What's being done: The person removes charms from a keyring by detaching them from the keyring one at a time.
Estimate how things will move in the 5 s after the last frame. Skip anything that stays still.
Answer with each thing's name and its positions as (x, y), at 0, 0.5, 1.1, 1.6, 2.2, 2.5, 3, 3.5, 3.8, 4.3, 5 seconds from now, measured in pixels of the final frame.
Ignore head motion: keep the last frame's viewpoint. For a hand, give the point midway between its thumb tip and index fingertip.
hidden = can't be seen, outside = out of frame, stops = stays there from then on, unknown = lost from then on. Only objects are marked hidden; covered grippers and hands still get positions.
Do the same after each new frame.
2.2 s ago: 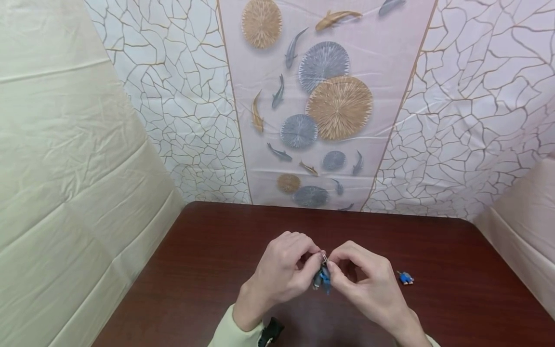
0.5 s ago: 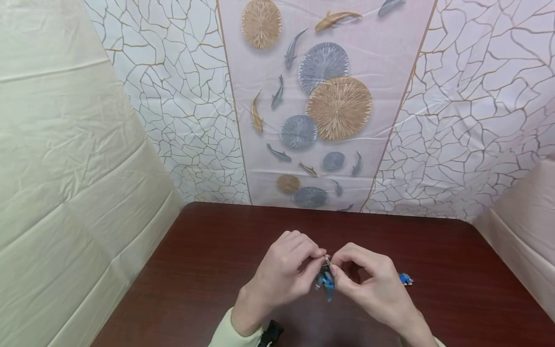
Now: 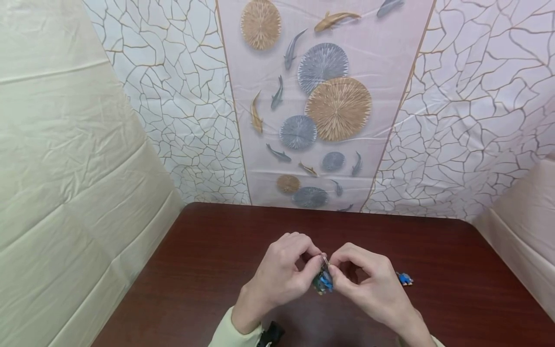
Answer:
blue shark-shaped charm: (326, 280) (326, 279) (323, 277) (327, 281) (329, 285) (336, 296) (348, 279) (363, 278) (369, 276) (371, 282) (372, 282)
left hand: (324, 256) (323, 255) (320, 253) (323, 253) (326, 258) (326, 256) (321, 251) stops
right hand: (334, 270) (333, 270) (330, 269) (333, 269) (336, 273) (341, 279) (356, 271) (371, 267) (376, 264) (379, 273) (379, 269)

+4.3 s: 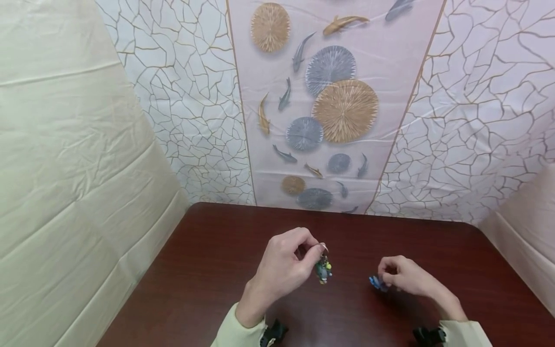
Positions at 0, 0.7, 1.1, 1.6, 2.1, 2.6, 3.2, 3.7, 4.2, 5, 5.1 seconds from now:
right hand: (384, 274) (385, 270) (379, 264) (374, 259) (364, 260) (356, 258) (341, 263) (337, 264) (336, 265) stops

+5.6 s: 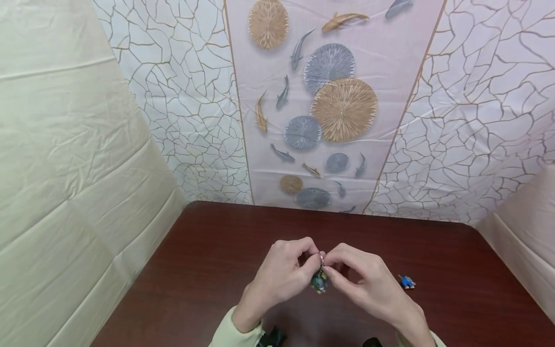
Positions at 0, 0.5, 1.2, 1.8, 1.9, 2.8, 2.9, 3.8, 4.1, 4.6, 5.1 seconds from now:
small yellow and blue figure charm: (324, 278) (325, 282) (328, 286) (330, 283) (331, 285) (327, 285) (330, 284) (332, 283) (328, 284) (333, 285) (335, 281)
left hand: (322, 259) (323, 265) (325, 268) (330, 262) (329, 263) (329, 259) (332, 256) (328, 260) (329, 260) (330, 259) (334, 256)
right hand: (328, 270) (327, 273) (333, 277) (337, 275) (337, 276) (335, 272) (337, 270) (337, 268) (337, 269) (338, 269) (341, 267)

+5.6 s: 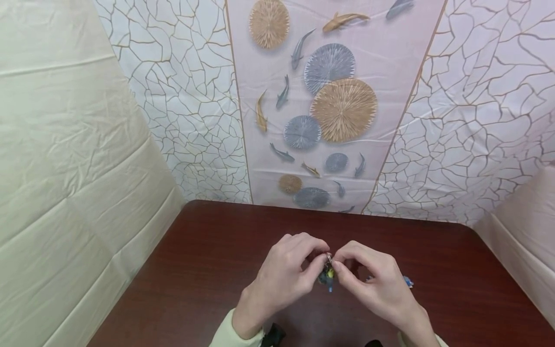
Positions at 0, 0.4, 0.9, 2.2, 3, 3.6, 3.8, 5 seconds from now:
small yellow and blue figure charm: (330, 280) (333, 282) (333, 279) (341, 268) (344, 275) (340, 269) stops
left hand: (331, 253) (327, 257) (330, 254) (324, 250) (326, 254) (324, 253) (324, 253) (320, 248)
right hand: (339, 266) (337, 267) (339, 266) (348, 259) (350, 262) (347, 260) (350, 260) (352, 247)

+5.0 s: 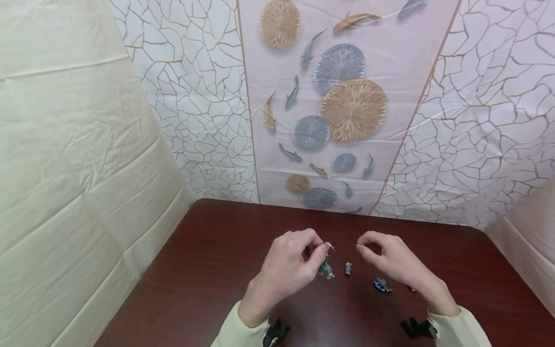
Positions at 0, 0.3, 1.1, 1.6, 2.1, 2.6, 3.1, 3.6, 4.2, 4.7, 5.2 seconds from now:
keyring with green figure charm: (327, 265) (327, 265) (326, 264) (323, 262) (325, 262) (326, 265) (327, 269) (327, 273) (330, 276) (331, 280) (331, 281)
left hand: (329, 248) (330, 248) (329, 248) (327, 247) (326, 248) (328, 252) (329, 256) (328, 256) (331, 259) (333, 263) (334, 263)
right hand: (361, 248) (357, 250) (341, 260) (330, 260) (335, 260) (337, 264) (336, 265) (334, 266) (337, 271) stops

